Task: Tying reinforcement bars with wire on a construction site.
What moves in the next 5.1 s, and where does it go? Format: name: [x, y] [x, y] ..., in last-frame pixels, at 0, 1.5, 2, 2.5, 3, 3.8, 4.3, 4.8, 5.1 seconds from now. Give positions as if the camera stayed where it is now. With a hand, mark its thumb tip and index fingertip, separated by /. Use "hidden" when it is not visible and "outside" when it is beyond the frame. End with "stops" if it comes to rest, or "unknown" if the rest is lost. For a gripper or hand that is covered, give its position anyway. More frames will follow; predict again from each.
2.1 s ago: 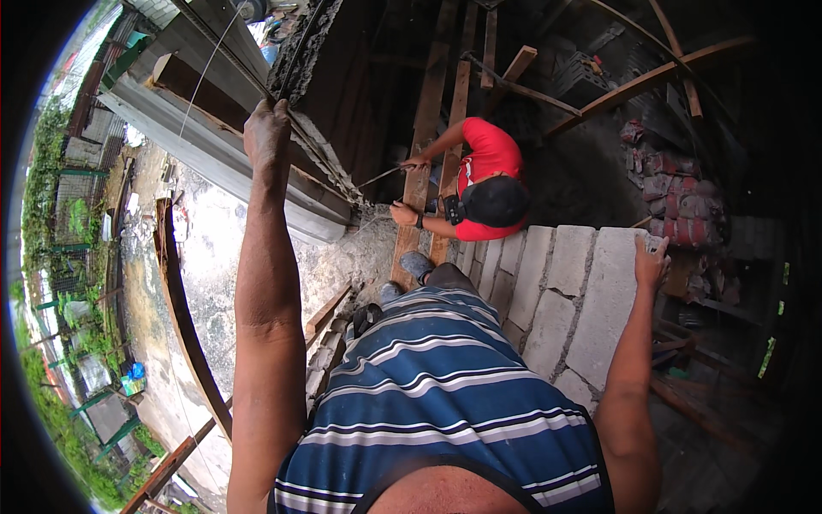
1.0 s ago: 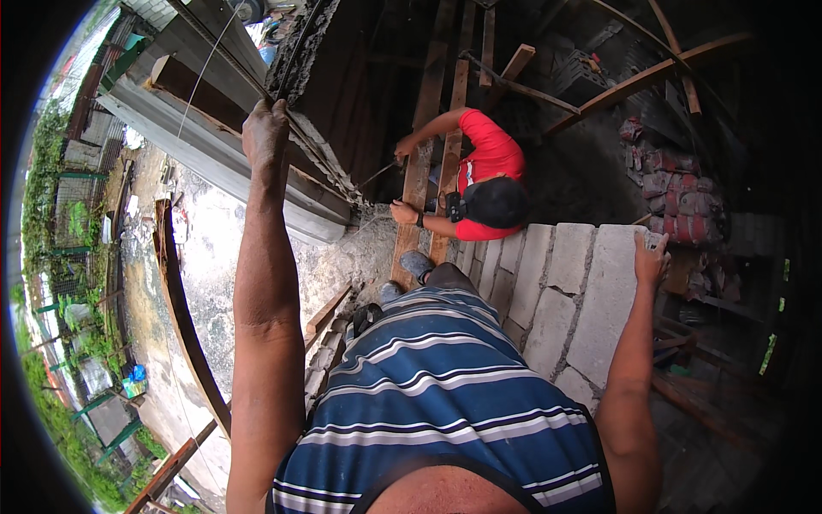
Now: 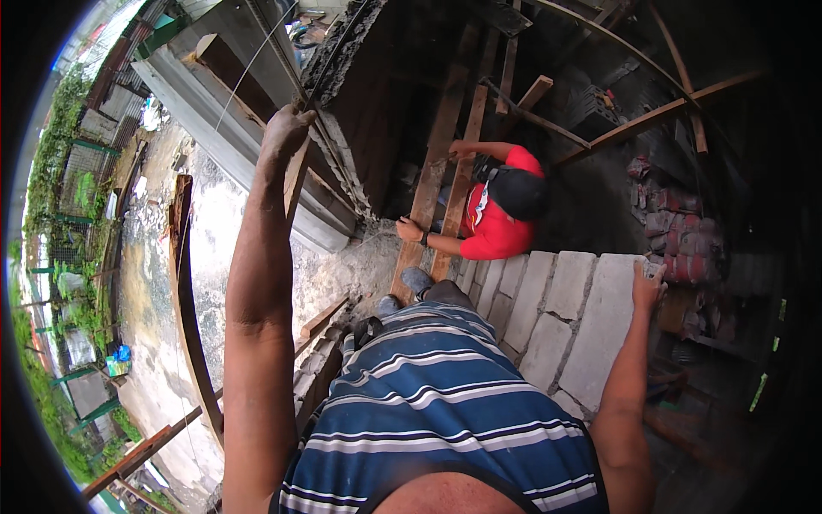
long dark steel rebar: [298, 118] [276, 189] [279, 181] [279, 181] [279, 181] [270, 205] [259, 219] [250, 282] [254, 277]
left hand: [312, 106]/[303, 109] [288, 167]/[281, 176] [285, 64]/[269, 60] [292, 41]/[289, 47] [293, 39]/[290, 39] [294, 180]/[264, 180] [280, 186]/[267, 188] [273, 261]/[273, 275] [277, 262]/[274, 276]

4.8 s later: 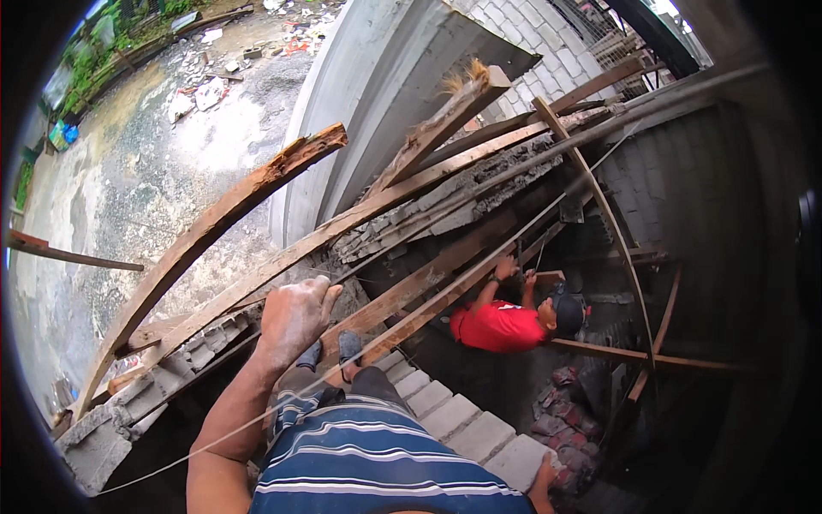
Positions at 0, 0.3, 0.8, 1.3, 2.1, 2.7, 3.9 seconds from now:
left hand: [338, 288]/[320, 294] [340, 291]/[323, 298] [326, 288]/[308, 293] [330, 275]/[312, 277] [334, 269]/[313, 274] [332, 268]/[310, 273] [326, 269]/[308, 274]

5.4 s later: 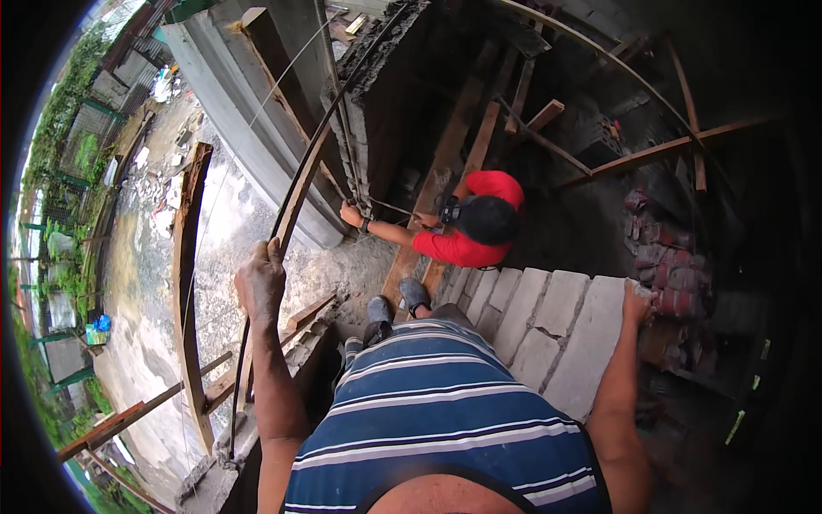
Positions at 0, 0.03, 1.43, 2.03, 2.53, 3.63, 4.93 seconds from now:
left hand: [273, 239]/[268, 253] [273, 239]/[268, 253] [285, 242]/[281, 257] [290, 248]/[283, 261] [287, 246]/[281, 261] [278, 237]/[273, 253] [277, 234]/[271, 247]

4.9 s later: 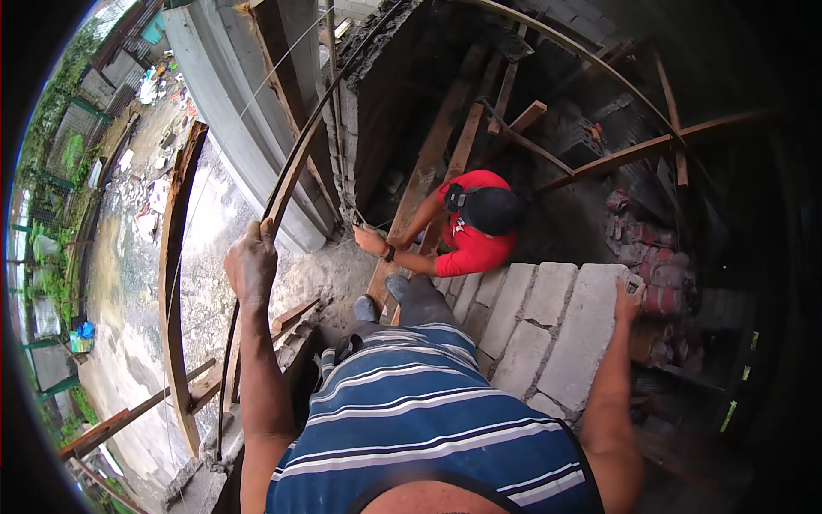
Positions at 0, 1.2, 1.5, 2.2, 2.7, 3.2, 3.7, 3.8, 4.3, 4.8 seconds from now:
right hand: [618, 276]/[646, 278] [616, 284]/[643, 286] [612, 273]/[629, 270] [618, 272]/[641, 273] [621, 277]/[644, 281] [606, 257]/[631, 256] [584, 229]/[613, 225] [585, 227]/[612, 223] [615, 272]/[639, 277] [620, 274]/[645, 277]

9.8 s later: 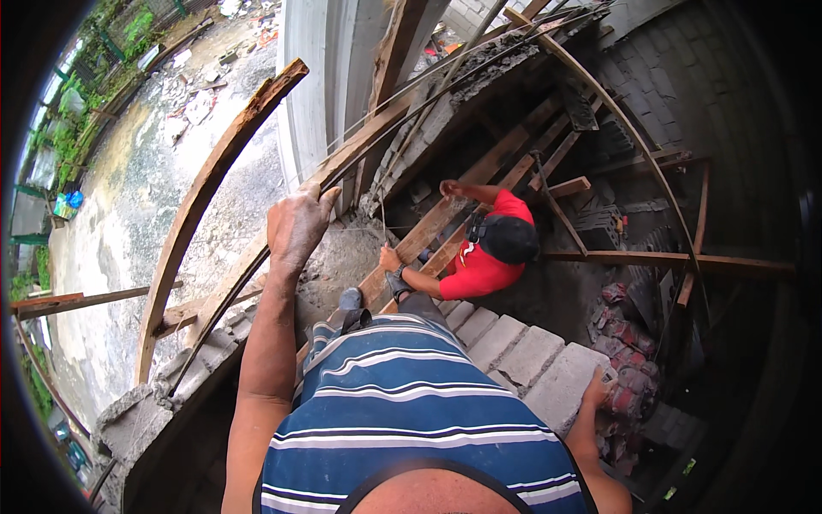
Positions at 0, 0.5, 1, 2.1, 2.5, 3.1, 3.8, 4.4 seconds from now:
long dark steel rebar: [307, 204] [307, 204] [373, 134] [397, 116] [397, 116] [397, 116] [384, 125] [389, 124]
left hand: [337, 187]/[317, 194] [336, 191]/[315, 198] [420, 120]/[394, 84] [442, 92]/[440, 74] [442, 90]/[438, 75] [444, 90]/[441, 77] [408, 121]/[397, 107] [410, 118]/[396, 118]

